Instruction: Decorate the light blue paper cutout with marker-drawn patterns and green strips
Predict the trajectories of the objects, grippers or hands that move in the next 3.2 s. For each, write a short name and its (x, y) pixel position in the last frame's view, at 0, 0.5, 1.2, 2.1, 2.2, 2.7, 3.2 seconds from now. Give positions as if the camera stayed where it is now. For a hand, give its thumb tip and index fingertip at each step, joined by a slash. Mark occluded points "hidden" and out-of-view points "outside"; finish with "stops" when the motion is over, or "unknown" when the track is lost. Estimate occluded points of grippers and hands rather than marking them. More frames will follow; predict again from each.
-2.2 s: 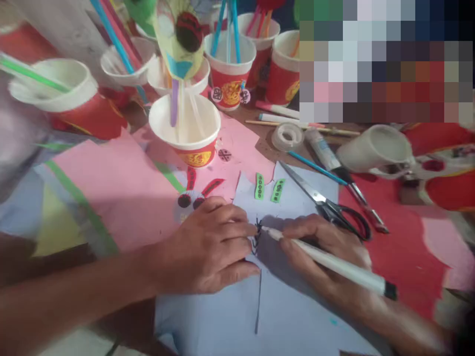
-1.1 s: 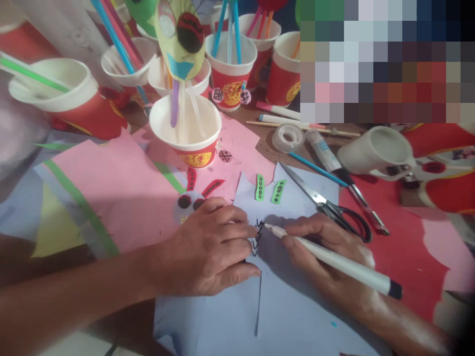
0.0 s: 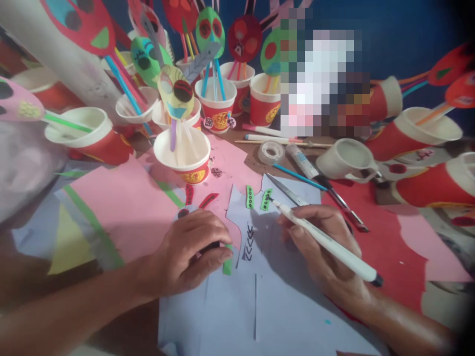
white marker with black tip: (325, 240) (328, 257) (316, 232) (317, 233) (319, 232) (319, 242) (312, 252)
light blue paper cutout with chevrons: (248, 243) (248, 243) (248, 243) (250, 233) (250, 233) (240, 223) (240, 226)
left hand: (232, 246)/(236, 251) (225, 262)/(240, 268) (233, 267)/(247, 268) (243, 256)/(252, 252) (243, 255)/(252, 250) (230, 227)/(238, 220) (236, 284)/(255, 283)
right hand: (294, 228)/(296, 218) (289, 238)/(291, 233) (282, 220)/(289, 215) (284, 222)/(290, 218) (285, 223)/(289, 219) (285, 231)/(289, 226) (294, 236)/(286, 240)

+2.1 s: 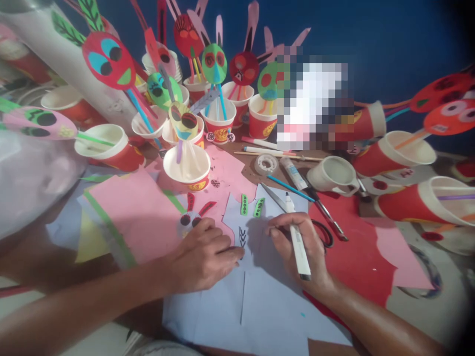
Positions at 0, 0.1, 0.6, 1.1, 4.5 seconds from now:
white marker with black tip: (298, 241) (299, 240) (298, 248) (291, 256) (309, 296)
light blue paper cutout with chevrons: (242, 237) (243, 237) (234, 228) stops
left hand: (235, 257)/(243, 254) (235, 256)/(244, 252) (225, 232)/(232, 226) (227, 279)/(243, 280) (241, 275)/(252, 272)
right hand: (272, 230)/(276, 227) (272, 230)/(276, 227) (271, 237)/(274, 234) (279, 243)/(271, 245) (274, 267)/(276, 271)

